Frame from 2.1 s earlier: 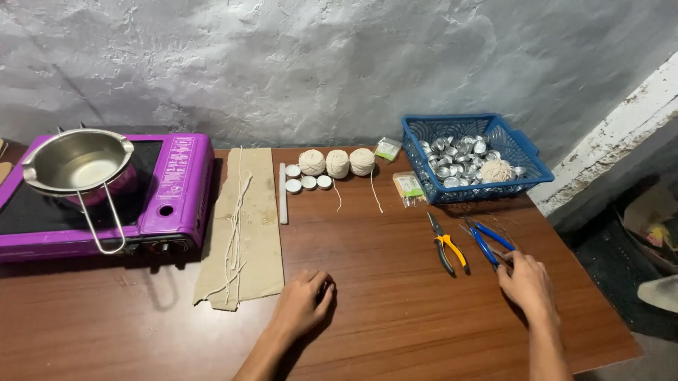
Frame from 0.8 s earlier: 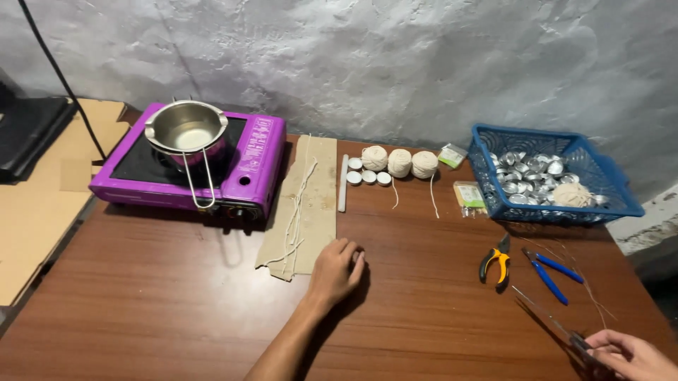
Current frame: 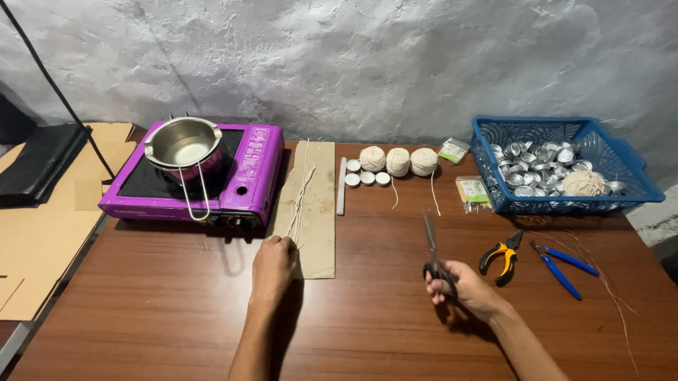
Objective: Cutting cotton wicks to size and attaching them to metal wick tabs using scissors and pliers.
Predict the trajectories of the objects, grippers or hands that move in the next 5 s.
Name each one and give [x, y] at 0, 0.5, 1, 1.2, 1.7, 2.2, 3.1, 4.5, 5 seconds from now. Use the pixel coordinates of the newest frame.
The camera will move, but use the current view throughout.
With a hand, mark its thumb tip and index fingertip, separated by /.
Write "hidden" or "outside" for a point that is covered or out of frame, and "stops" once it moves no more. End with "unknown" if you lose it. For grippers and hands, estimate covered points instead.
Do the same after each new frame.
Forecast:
black-handled scissors: [435, 260] [410, 279] [409, 285] [408, 286] [408, 286] [408, 286] [411, 289] [416, 286] [438, 269]
length of waxed cotton wick: [293, 247] [359, 240] [375, 256] [374, 256] [376, 259] [376, 258] [378, 261] [378, 263] [335, 225]
left hand: [290, 250]/[291, 253] [364, 237]/[365, 243] [382, 254]/[384, 259] [384, 256]/[387, 261] [387, 257]/[387, 262] [387, 258]/[388, 262] [392, 261]/[391, 268] [393, 260]/[394, 264] [335, 236]/[342, 226]
right hand: [428, 286]/[428, 279] [403, 294]/[419, 300] [403, 301]/[426, 306] [402, 304]/[424, 308] [402, 305]/[424, 308] [400, 304]/[425, 309] [401, 303]/[427, 309] [407, 298]/[429, 310] [425, 286]/[432, 285]

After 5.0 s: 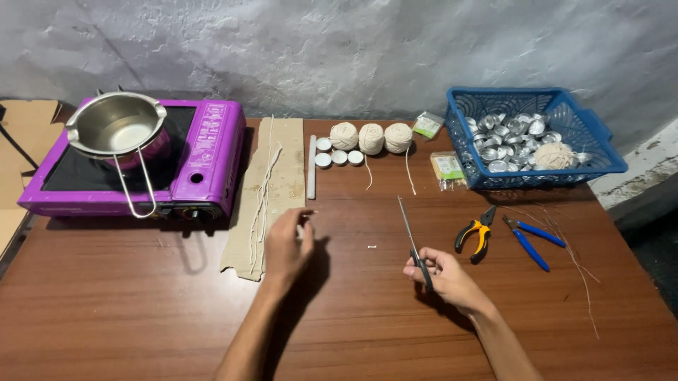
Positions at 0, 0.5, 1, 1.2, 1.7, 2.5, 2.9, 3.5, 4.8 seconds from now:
black-handled scissors: [415, 252] [536, 262] [523, 263] stops
length of waxed cotton wick: [305, 215] [267, 215] [257, 229] stops
left hand: [307, 224]/[314, 213] [263, 222]/[263, 226] [303, 227]/[300, 223] [311, 230]/[308, 230] stops
right hand: [403, 271]/[410, 269] [526, 286]/[552, 301] [525, 285]/[552, 300] [518, 283]/[546, 296] [458, 200]/[451, 193] [450, 190]/[453, 189] [451, 186]/[453, 187] [452, 184]/[453, 187] [427, 243]/[430, 244]

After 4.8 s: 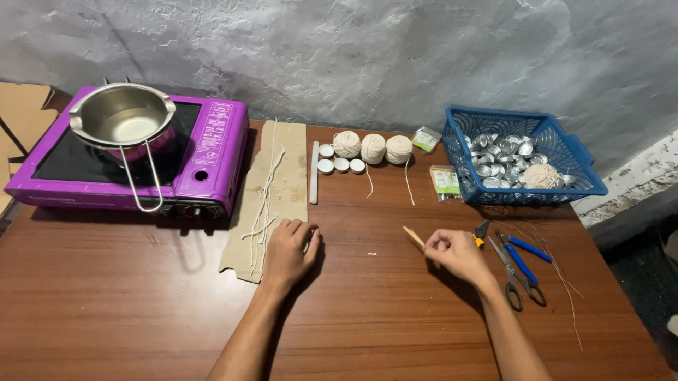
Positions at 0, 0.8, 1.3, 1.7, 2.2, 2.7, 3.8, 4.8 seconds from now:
short snippet of cotton wick: [372, 254] [372, 254] [372, 254] [372, 254] [372, 254] [372, 254] [372, 254] [394, 253]
pair of wooden toothpicks: [416, 239] [389, 283] [386, 284] [386, 282] [386, 281] [385, 278] [389, 283] [380, 258]
left hand: [317, 233]/[316, 231] [373, 281]/[378, 272] [375, 281]/[378, 270] [375, 280]/[377, 273] [378, 282]/[378, 286] [375, 278]/[375, 283] [375, 281]/[375, 287] [367, 266]/[369, 268]
right hand: [427, 253]/[429, 254] [408, 290]/[405, 290] [401, 289]/[400, 290] [396, 285]/[395, 288] [394, 283]/[394, 285] [393, 282]/[393, 284] [384, 255]/[382, 250] [399, 253]/[394, 250]

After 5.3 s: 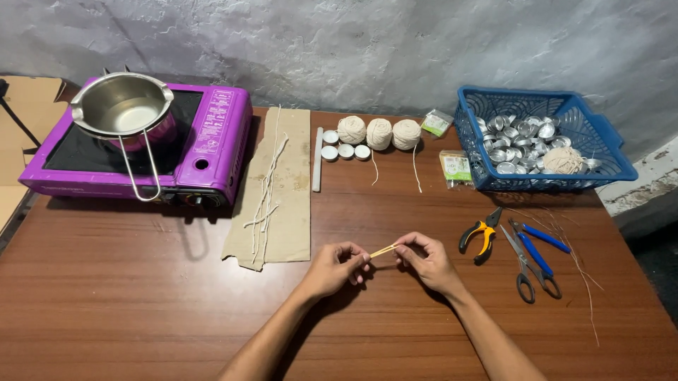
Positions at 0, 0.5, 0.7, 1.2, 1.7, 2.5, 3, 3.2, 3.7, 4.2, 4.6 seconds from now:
short snippet of cotton wick: [394, 247] [388, 249] [388, 250] [386, 252] [385, 253] [384, 257] [385, 255] [383, 253] [382, 254] hidden hidden
left hand: [367, 258]/[370, 260] [367, 258]/[369, 261] [367, 259]/[369, 263] [367, 260]/[369, 262] [366, 260]/[369, 264] [365, 261]/[367, 266] [366, 260]/[366, 263] [378, 264]/[382, 254] [371, 271]/[378, 262] [372, 270]/[375, 269] [370, 270]/[375, 271]
right hand: [395, 246]/[392, 244] [390, 250]/[386, 247] [390, 253]/[387, 248] [388, 258]/[385, 246] [388, 259]/[382, 246] [389, 257]/[382, 254] [389, 253]/[383, 251] [389, 252]/[382, 250] [386, 254]/[379, 248] [385, 259]/[380, 254] [386, 260]/[382, 258]

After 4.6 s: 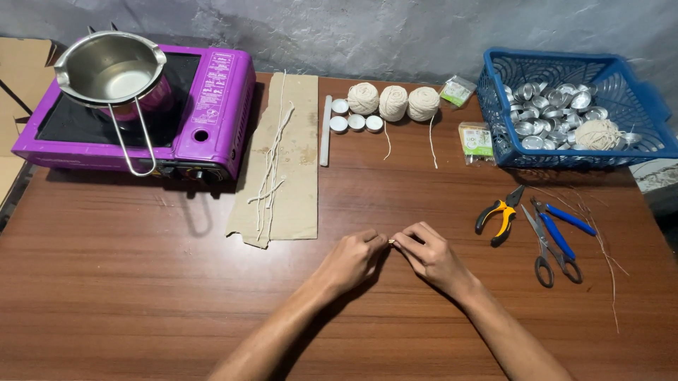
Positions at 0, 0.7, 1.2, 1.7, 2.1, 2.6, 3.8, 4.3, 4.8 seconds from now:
thin copper wire: hidden hidden hidden hidden hidden [587, 206] [529, 253] [453, 263] [441, 254]
left hand: [379, 253]/[384, 254] [382, 250]/[385, 251] [386, 252]/[383, 255] [389, 249]/[389, 252] [394, 247]/[391, 254] [391, 248]/[392, 249] [383, 240]/[391, 239] [381, 238]/[390, 237] [383, 246]/[389, 246]
right hand: [396, 243]/[392, 241] [396, 244]/[391, 242] [397, 242]/[392, 240] [399, 244]/[393, 240] [399, 245]/[399, 232] [599, 215]/[600, 211] [535, 249]/[540, 247] [483, 302]/[470, 261] [440, 242]/[439, 237]

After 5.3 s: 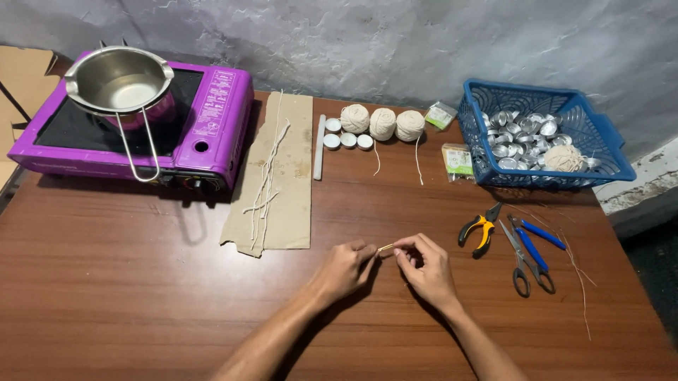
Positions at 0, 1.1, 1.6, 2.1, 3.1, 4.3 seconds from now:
thin copper wire: [403, 267] [397, 281] [399, 287] [406, 285] [390, 261] [392, 267]
right hand: [398, 252]/[394, 246] [392, 257]/[384, 249] [389, 262]/[384, 256] [392, 257]/[386, 253] [389, 261]/[383, 253] [392, 266]/[387, 257]

